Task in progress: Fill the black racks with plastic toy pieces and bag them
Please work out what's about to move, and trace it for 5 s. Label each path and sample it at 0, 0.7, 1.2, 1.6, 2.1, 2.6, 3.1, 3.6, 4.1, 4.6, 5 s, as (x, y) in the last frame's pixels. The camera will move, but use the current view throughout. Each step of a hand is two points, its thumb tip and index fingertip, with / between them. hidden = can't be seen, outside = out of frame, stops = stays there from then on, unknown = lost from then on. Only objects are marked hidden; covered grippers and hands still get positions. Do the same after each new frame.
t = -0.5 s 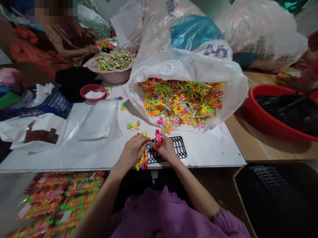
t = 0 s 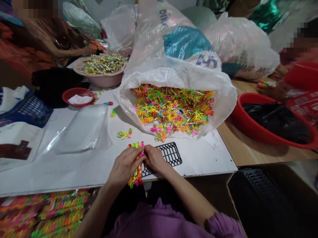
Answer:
black plastic rack with toy pieces: (158, 161) (154, 165) (152, 167) (151, 167) (152, 163) (150, 160) (150, 162) (150, 161) (152, 159) (151, 163) (150, 163)
pink plastic toy piece: hidden hidden hidden (143, 128) (145, 139) (142, 147) (137, 155) (159, 156) (141, 169) stops
yellow plastic toy piece: hidden hidden hidden hidden hidden (151, 140) (152, 147) (161, 165) (146, 176) hidden hidden
left hand: (144, 156)/(143, 150) (137, 159)/(141, 154) (136, 164)/(140, 158) (134, 163)/(140, 157) (136, 156)/(140, 152) (143, 152)/(140, 139) (152, 147)/(150, 146) (131, 158)/(128, 149) (142, 179)/(143, 171) (138, 181)/(142, 177) (141, 177)/(144, 173)
right hand: (143, 155)/(142, 152) (161, 136)/(163, 136) (152, 123)/(152, 123) (151, 135)/(147, 134) (151, 138)/(153, 138) (147, 150)/(151, 150) (151, 159)/(151, 156) (147, 164)/(149, 163) (146, 174)/(142, 170) (158, 135)/(158, 131) (156, 140)/(153, 138)

